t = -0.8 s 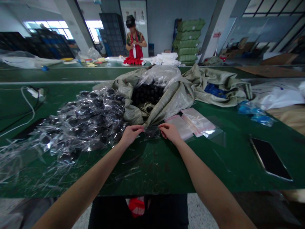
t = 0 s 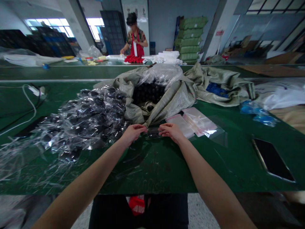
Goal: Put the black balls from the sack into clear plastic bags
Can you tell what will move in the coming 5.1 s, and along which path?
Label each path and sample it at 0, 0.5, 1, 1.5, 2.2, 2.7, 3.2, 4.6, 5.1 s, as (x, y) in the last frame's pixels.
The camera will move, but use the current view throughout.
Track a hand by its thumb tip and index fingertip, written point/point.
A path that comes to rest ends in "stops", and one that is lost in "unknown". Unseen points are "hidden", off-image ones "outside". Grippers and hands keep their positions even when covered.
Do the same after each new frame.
black ball in clear plastic bag: (152, 133) (153, 133) (152, 131) (153, 131) (144, 125) (107, 89) hidden hidden hidden
black ball: hidden hidden hidden hidden hidden hidden hidden (158, 117) (158, 126)
clear plastic bag: (181, 127) (181, 127) (181, 127) (181, 127) (181, 127) (181, 127) (182, 120) (177, 123) (177, 128)
left hand: (148, 128)/(146, 129) (149, 132)/(146, 129) (149, 133)/(144, 127) (152, 136)/(147, 127) (143, 128)/(141, 122) (127, 94)/(117, 90) unknown
right hand: (160, 127)/(160, 127) (160, 132)/(161, 125) (159, 134)/(159, 125) (158, 133)/(159, 124) (157, 127)/(157, 129) (173, 126)/(176, 123) (176, 126)/(176, 127) (181, 113)/(180, 114) (170, 119)/(169, 120)

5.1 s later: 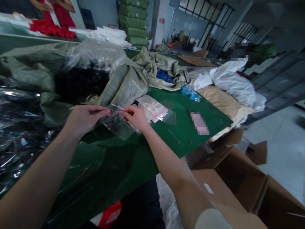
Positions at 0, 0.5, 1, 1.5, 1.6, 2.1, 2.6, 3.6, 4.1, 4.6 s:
black ball: (106, 123) (109, 134) stops
clear plastic bag: (118, 123) (117, 115) (97, 114) (1, 83) outside outside hidden hidden hidden hidden
left hand: (108, 112)/(107, 113) (112, 115)/(116, 113) (106, 112)/(105, 113) (79, 103)/(74, 107) (71, 100)/(68, 107) (55, 93)/(53, 103) (45, 89)/(45, 101) (36, 92)/(36, 102) (29, 91)/(32, 102) (58, 97)/(57, 105)
right hand: (119, 112)/(118, 113) (115, 111)/(114, 110) (115, 112)/(118, 117) (91, 97)/(95, 101) (85, 96)/(90, 99) (90, 98)/(87, 88) (73, 93)/(82, 98) (82, 96)/(86, 104) (76, 98)/(82, 107) (73, 101)/(89, 111)

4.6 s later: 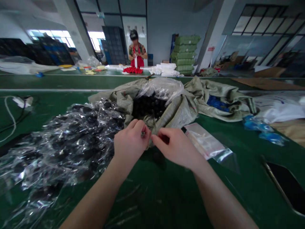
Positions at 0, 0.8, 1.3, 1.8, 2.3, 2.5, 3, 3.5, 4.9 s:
black ball: (159, 158) (159, 158) (161, 157) (172, 124) (158, 133) (157, 135) (155, 136) (157, 131) hidden
clear plastic bag: (151, 127) (153, 137) (151, 137) (155, 133) (151, 135) (151, 137) (153, 138) (156, 135) (150, 132)
left hand: (145, 129)/(142, 135) (151, 133)/(146, 137) (149, 133)/(146, 135) (149, 133)/(148, 134) (148, 130)/(146, 134) (149, 129)/(146, 133) (150, 129)/(149, 131) (152, 129)/(150, 132) (141, 123)/(142, 131)
right hand: (155, 136)/(163, 147) (265, 164)/(283, 174) (161, 165)/(162, 156) (170, 132)/(167, 126) (159, 139)/(159, 130) (157, 141)/(156, 132) (153, 142)/(153, 131) (161, 135)/(163, 120) (152, 120)/(154, 114)

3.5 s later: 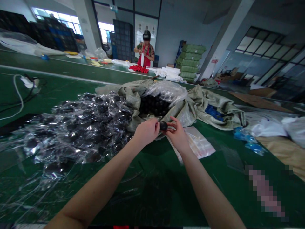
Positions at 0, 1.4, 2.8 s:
black ball: (163, 127) hidden (146, 164)
clear plastic bag: (161, 130) (159, 126) (149, 156)
left hand: (159, 124)/(156, 127) (153, 117)/(152, 124) (145, 153)/(145, 155)
right hand: (165, 130)/(168, 118) (162, 116)/(164, 112) (160, 142)/(160, 142)

